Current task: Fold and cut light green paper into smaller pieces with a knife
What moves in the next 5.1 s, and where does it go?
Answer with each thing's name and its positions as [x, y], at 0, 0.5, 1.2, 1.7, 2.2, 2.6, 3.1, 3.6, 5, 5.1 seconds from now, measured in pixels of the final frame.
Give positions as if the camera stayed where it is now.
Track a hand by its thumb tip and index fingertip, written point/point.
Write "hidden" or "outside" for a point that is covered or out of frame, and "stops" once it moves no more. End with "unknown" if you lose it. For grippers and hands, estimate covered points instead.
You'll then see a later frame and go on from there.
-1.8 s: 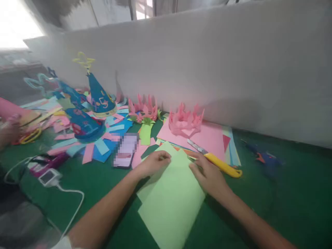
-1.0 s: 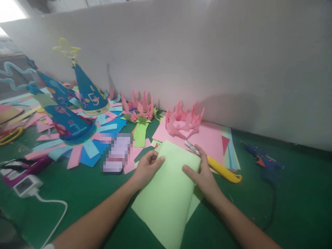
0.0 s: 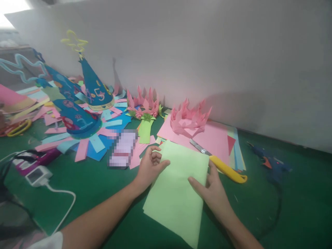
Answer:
light green folded paper: [177, 190] [179, 187] [179, 184] [180, 184] [181, 182] [177, 181] [173, 182] [174, 181] [174, 180] [175, 173]
left hand: [170, 160]/[160, 151] [169, 160]/[164, 161] [168, 159]/[169, 158] [169, 158]/[170, 157] [170, 157]/[161, 151] [165, 156]/[162, 156] [164, 157]/[166, 156] [164, 159]/[167, 159] [164, 158]/[159, 158] [164, 155]/[157, 156]
right hand: [190, 173]/[202, 156] [191, 174]/[203, 156] [192, 173]/[204, 156] [193, 172]/[205, 157] [194, 172]/[205, 155] [200, 171]/[219, 150] [182, 190]/[170, 183] [182, 191]/[169, 183] [191, 181]/[185, 168] [199, 173]/[204, 156]

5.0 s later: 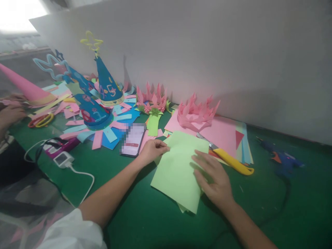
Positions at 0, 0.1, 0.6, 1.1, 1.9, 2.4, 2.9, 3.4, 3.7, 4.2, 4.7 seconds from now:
light green folded paper: [181, 169] [182, 163] [184, 158] [182, 159] [180, 165] stops
left hand: [171, 149]/[166, 150] [171, 146]/[165, 148] [170, 145]/[164, 148] [166, 147]/[167, 148] [163, 149]/[166, 154] [164, 149]/[167, 152] [180, 159]/[179, 156] [180, 159]/[179, 157] [180, 158]/[179, 156] [180, 158]/[180, 156] [179, 161]/[185, 159]
right hand: [197, 170]/[191, 158] [205, 163]/[210, 147] [198, 163]/[205, 149] [195, 165]/[192, 158] [199, 169]/[188, 163] [199, 169]/[189, 161] [199, 169]/[189, 161] [200, 170]/[191, 158] [200, 171]/[191, 159] [194, 157]/[190, 154] [185, 174]/[185, 158]

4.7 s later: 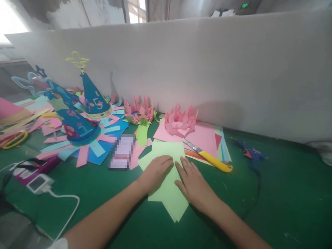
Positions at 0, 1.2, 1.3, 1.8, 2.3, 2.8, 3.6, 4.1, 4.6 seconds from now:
light green folded paper: [170, 172] [168, 170] [168, 169] [166, 168] [165, 166] [167, 166] [165, 164] stops
yellow utility knife: [207, 156] [207, 156] [207, 156] [207, 157] [207, 160] [202, 190] [209, 173] [208, 185] [213, 180]
left hand: [169, 167]/[175, 164] [173, 169]/[175, 166] [174, 171]/[174, 166] [183, 202]/[179, 170] [175, 181]/[171, 170] [167, 164]/[171, 163] [177, 190]/[176, 174] [176, 172]/[174, 167] [176, 168]/[172, 165]
right hand: [176, 180]/[175, 164] [196, 195]/[201, 206] [200, 191]/[200, 199] [209, 164]/[204, 153] [213, 167]/[204, 152] [210, 194]/[194, 188] [220, 180]/[207, 171] [222, 192]/[205, 183] [227, 187]/[211, 177]

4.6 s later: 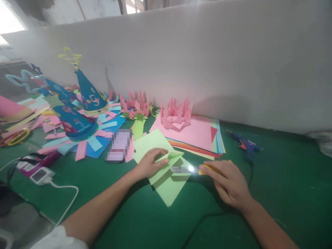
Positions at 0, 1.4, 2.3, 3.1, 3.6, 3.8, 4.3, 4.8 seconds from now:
light green folded paper: [157, 156] [156, 159] [156, 161] [157, 165] [157, 166] [159, 169] stops
yellow utility knife: [203, 170] [196, 173] [200, 169] [199, 171] [199, 169] [199, 172] [198, 170] [194, 167]
left hand: [168, 160]/[166, 157] [171, 167]/[170, 153] [171, 169]/[174, 152] [173, 167]/[177, 156] [174, 167]/[177, 156] [170, 161]/[174, 157] [169, 161]/[170, 150] [169, 162]/[170, 150]
right hand: [217, 176]/[201, 167] [199, 175]/[191, 167] [202, 172]/[194, 165] [203, 174]/[192, 168] [202, 173]/[193, 167] [203, 174]/[194, 169] [203, 173]/[194, 168] [196, 170]/[189, 164]

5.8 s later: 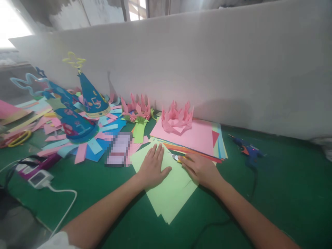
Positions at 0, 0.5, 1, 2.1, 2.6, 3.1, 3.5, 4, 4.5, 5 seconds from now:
light green folded paper: [159, 176] [159, 176] [157, 179] [157, 180] [158, 179] [165, 181] [166, 180] [175, 158] [176, 153] [166, 162]
yellow utility knife: [183, 161] [182, 160] [181, 161] [182, 150] [199, 148] stops
left hand: [171, 168]/[165, 149] [171, 167]/[162, 148] [166, 161]/[161, 148] [166, 161]/[159, 144] [158, 152]/[159, 147] [157, 148]/[159, 148] [153, 146]/[157, 145] [151, 146]/[154, 144] [157, 151]/[157, 145] [161, 149]/[163, 153]
right hand: [184, 163]/[180, 158] [182, 162]/[179, 157] [181, 164]/[177, 159] [181, 155]/[178, 148] [186, 155]/[182, 149] [178, 165]/[176, 156] [180, 160]/[183, 165] [213, 142]/[187, 141] [198, 150]/[191, 139] [182, 172]/[166, 166]

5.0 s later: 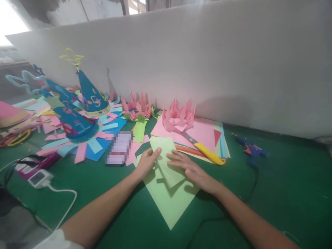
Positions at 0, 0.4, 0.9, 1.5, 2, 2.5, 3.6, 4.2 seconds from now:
light green folded paper: [167, 161] [151, 143] [148, 143] [151, 144] [153, 145] [153, 146] [157, 151] [169, 168]
light green paper sheet: [171, 190] [169, 182] [172, 175] [169, 176] [202, 138] [219, 128] [204, 134] [205, 135]
left hand: [162, 148]/[164, 152] [145, 137]/[145, 134] [143, 137]/[146, 134] [146, 139]/[148, 136] [146, 140]/[149, 136] [148, 140]/[151, 136] [155, 142]/[156, 140] [169, 157]/[167, 154]
right hand: [184, 172]/[168, 165] [175, 178]/[174, 152] [180, 164]/[177, 150] [182, 162]/[179, 148] [219, 141]/[215, 140] [236, 132]/[230, 123] [203, 137]/[198, 134] [181, 156]/[182, 147]

